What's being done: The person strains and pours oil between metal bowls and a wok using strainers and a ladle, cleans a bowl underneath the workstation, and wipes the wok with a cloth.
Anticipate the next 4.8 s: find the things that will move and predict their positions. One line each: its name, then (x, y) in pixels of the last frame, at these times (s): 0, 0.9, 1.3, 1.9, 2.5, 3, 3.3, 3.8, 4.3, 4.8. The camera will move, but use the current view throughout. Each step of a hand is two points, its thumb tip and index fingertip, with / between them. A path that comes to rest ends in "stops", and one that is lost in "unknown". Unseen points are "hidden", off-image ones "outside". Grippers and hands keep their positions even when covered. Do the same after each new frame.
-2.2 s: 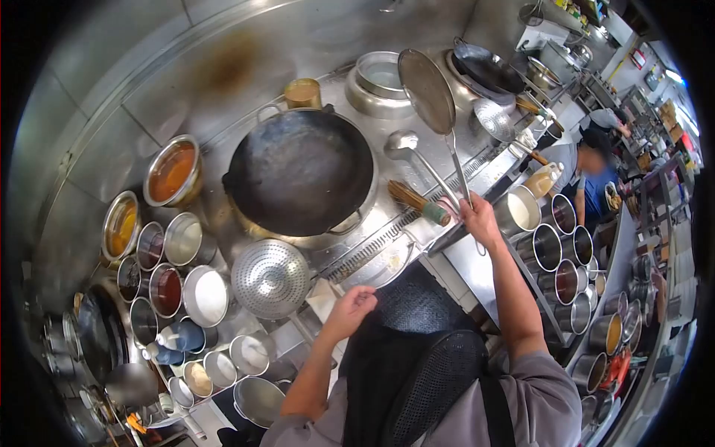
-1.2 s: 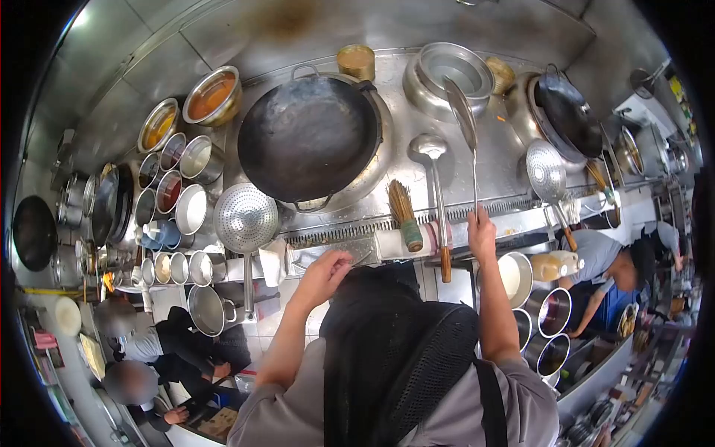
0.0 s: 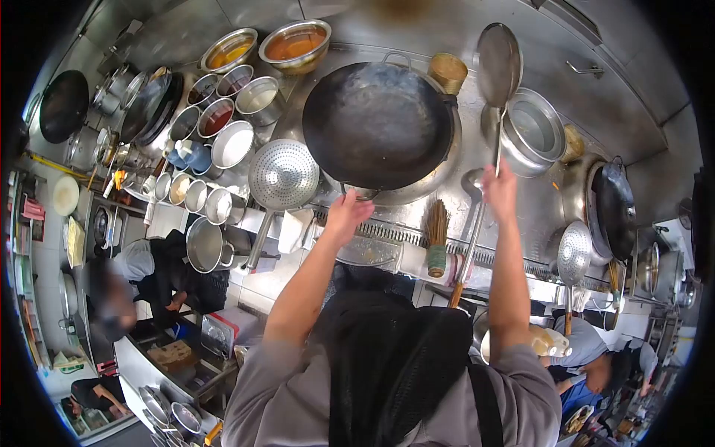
fine mesh strainer: (498, 65) (389, 141) (382, 132) stops
wide-rimmed steel bowl: (295, 45) (295, 45) (295, 45) (302, 44) (304, 43) (306, 38) (349, 66) (442, 132) (454, 140) (453, 146)
left hand: (352, 190)/(360, 197) (284, 188)/(288, 180) (238, 61)/(239, 61) (266, 44)/(260, 43) (270, 47)/(265, 46) (261, 46)/(258, 47) (297, 72)/(289, 71) (390, 144)/(382, 145) (410, 158)/(400, 156) (411, 170)/(400, 167)
right hand: (487, 172)/(490, 155) (319, 141)/(325, 138) (284, 64)/(285, 71) (307, 56)/(313, 56) (327, 46)/(331, 45) (340, 34)/(345, 35) (403, 63)/(408, 64) (502, 133)/(507, 133) (515, 143)/(516, 142) (513, 146)/(514, 143)

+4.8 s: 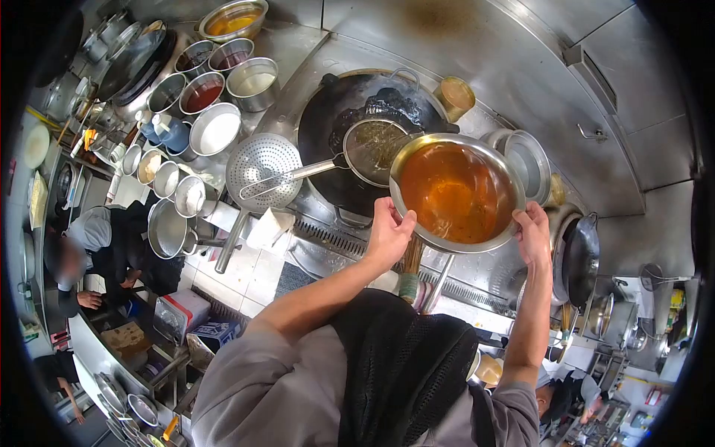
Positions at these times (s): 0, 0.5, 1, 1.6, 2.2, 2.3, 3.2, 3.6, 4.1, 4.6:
wide-rimmed steel bowl: (457, 193) (461, 199) (466, 199) (464, 186) (465, 186) (465, 186) (463, 174) (457, 165) (454, 151) (451, 137)
left hand: (413, 213)/(401, 205) (417, 218)/(404, 210) (422, 214)/(410, 209) (418, 207)/(405, 203) (419, 207)/(407, 201) (420, 207)/(408, 202) (423, 200)/(408, 202) (421, 194)/(408, 197) (421, 188)/(410, 195) (420, 181)/(412, 188)
right hand: (516, 211)/(518, 208) (521, 218)/(522, 215) (523, 218)/(527, 218) (521, 202)/(526, 203) (521, 202)/(528, 206) (524, 201)/(531, 207) (522, 164)/(533, 174) (513, 146)/(522, 154) (505, 125)/(516, 130) (496, 105)/(507, 100)

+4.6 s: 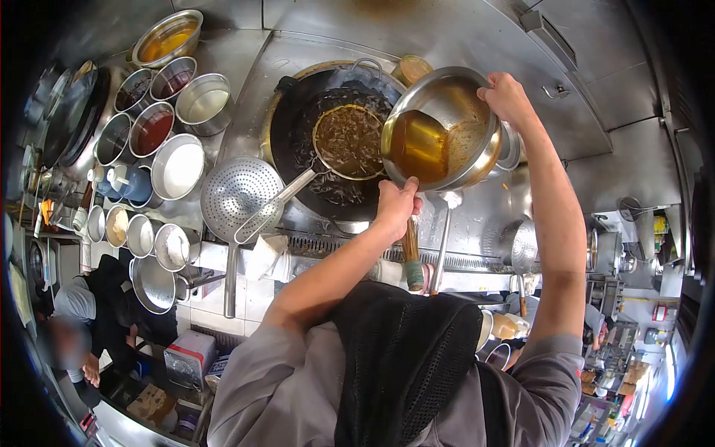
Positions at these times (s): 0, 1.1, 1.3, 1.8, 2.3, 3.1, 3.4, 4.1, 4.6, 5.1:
wide-rimmed steel bowl: (440, 130) (421, 118) (416, 120) (426, 139) (364, 206) (293, 395) (276, 400) (249, 429) (237, 419) (200, 402)
left hand: (416, 178)/(408, 186) (398, 173)/(395, 184) (392, 173)/(384, 182) (392, 171)/(374, 158) (339, 271)/(317, 266) (308, 439)/(297, 438) (295, 432)/(285, 432) outside (260, 445)/(255, 446) (228, 438)/(224, 439)
right hand: (484, 93)/(490, 85) (460, 76)/(466, 69) (463, 83)/(473, 80) (480, 153)/(487, 165) (421, 185)/(423, 188) (320, 347)/(318, 331) (297, 363)/(296, 348) (262, 399)/(264, 390) (250, 387)/(251, 379) (208, 358)/(209, 348)

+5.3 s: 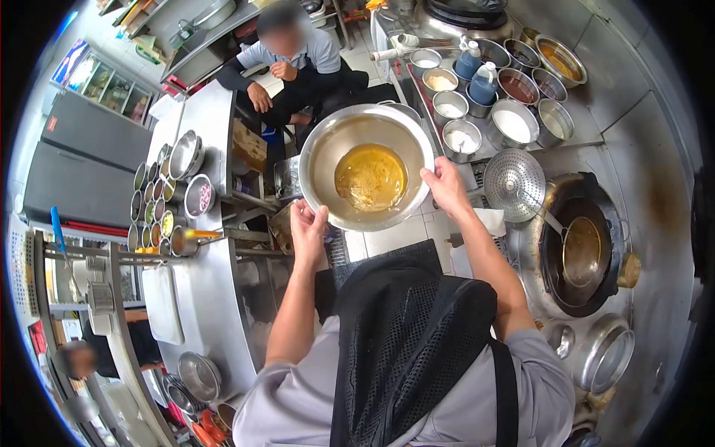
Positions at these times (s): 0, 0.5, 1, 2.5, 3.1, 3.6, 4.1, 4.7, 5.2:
wide-rimmed steel bowl: (366, 168) (339, 216) (315, 224) (312, 222) (307, 225) (308, 230) (309, 239) (312, 224) (290, 226)
left hand: (326, 206)/(316, 202) (320, 253)/(312, 253) (304, 255)/(299, 257) (304, 254)/(299, 256) (299, 257)/(294, 258) (299, 261)/(294, 262) (299, 269)/(295, 270) (305, 251)/(306, 253) (290, 251)/(291, 252)
right hand: (423, 171)/(430, 173) (382, 205)/(387, 202) (349, 215)/(356, 212) (342, 212)/(350, 209) (338, 215)/(345, 213) (338, 220)/(347, 218) (340, 230)/(348, 227) (326, 210)/(332, 208) (278, 209)/(285, 205)

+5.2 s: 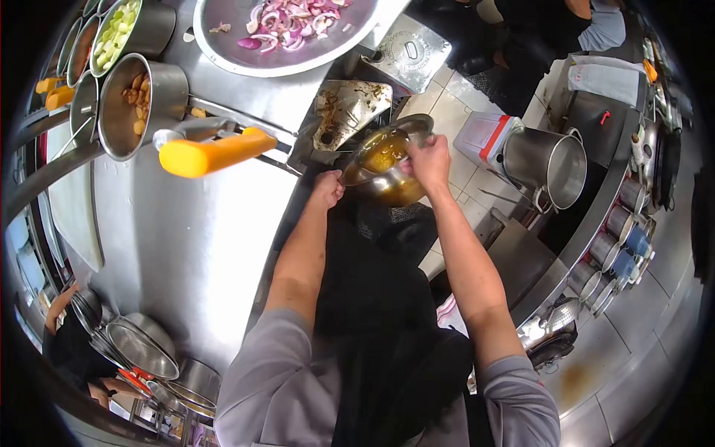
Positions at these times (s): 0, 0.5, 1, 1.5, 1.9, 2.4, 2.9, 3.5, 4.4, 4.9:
wide-rimmed steel bowl: (388, 159) (367, 145) (364, 144) (361, 141) (361, 140) (360, 140) (360, 139) (360, 140) (448, 221) (573, 380)
left hand: (341, 170)/(342, 174) (314, 160)/(311, 160) (312, 159)/(312, 158) (311, 155)/(307, 156) (311, 155)/(307, 155) (311, 150)/(309, 152) (312, 152)/(310, 154) (310, 152)/(312, 150) (396, 252)/(392, 239) (549, 400)/(554, 395)
right hand: (410, 141)/(424, 141) (358, 87)/(370, 83) (356, 83)/(367, 80) (353, 80)/(365, 79) (361, 82)/(367, 74) (360, 86)/(367, 81) (361, 85)/(367, 77) (355, 83)/(371, 79) (482, 269)/(484, 263) (546, 408)/(551, 406)

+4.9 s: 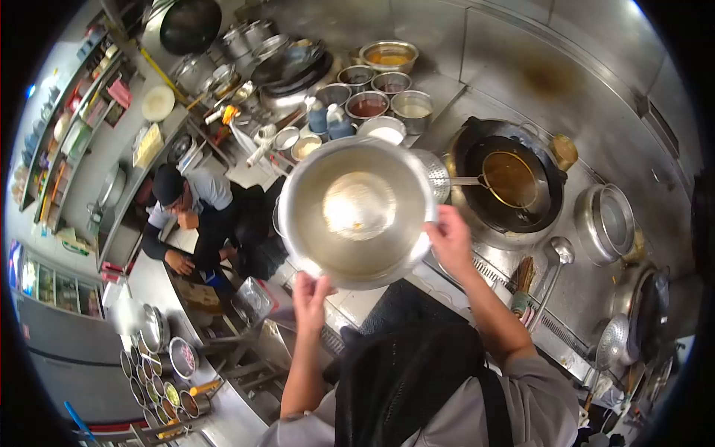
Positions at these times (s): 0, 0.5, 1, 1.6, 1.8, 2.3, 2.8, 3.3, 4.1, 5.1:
fine mesh strainer: (509, 180) (509, 180) (509, 180) (503, 183) (508, 185) (517, 186) (502, 168) (497, 147) (553, 162) (487, 182)
wide-rimmed steel bowl: (357, 212) (575, 272) (586, 305) stops
left hand: (325, 278)/(322, 272) (539, 272)/(536, 269) (573, 297)/(567, 295) (438, 180)/(434, 171) (456, 205)/(454, 206) (489, 217)/(483, 228) (491, 218)/(489, 227) (491, 217)/(489, 228) (505, 230)/(500, 221) (506, 230)/(503, 224)
right hand: (426, 224)/(430, 211) (594, 318)/(600, 316) (592, 339)/(595, 338) (578, 259)/(577, 254) (493, 207)/(485, 212) (516, 226)/(516, 225) (537, 227)/(535, 225) (539, 218)/(540, 221) (583, 238)/(586, 228) (539, 253)/(533, 247)

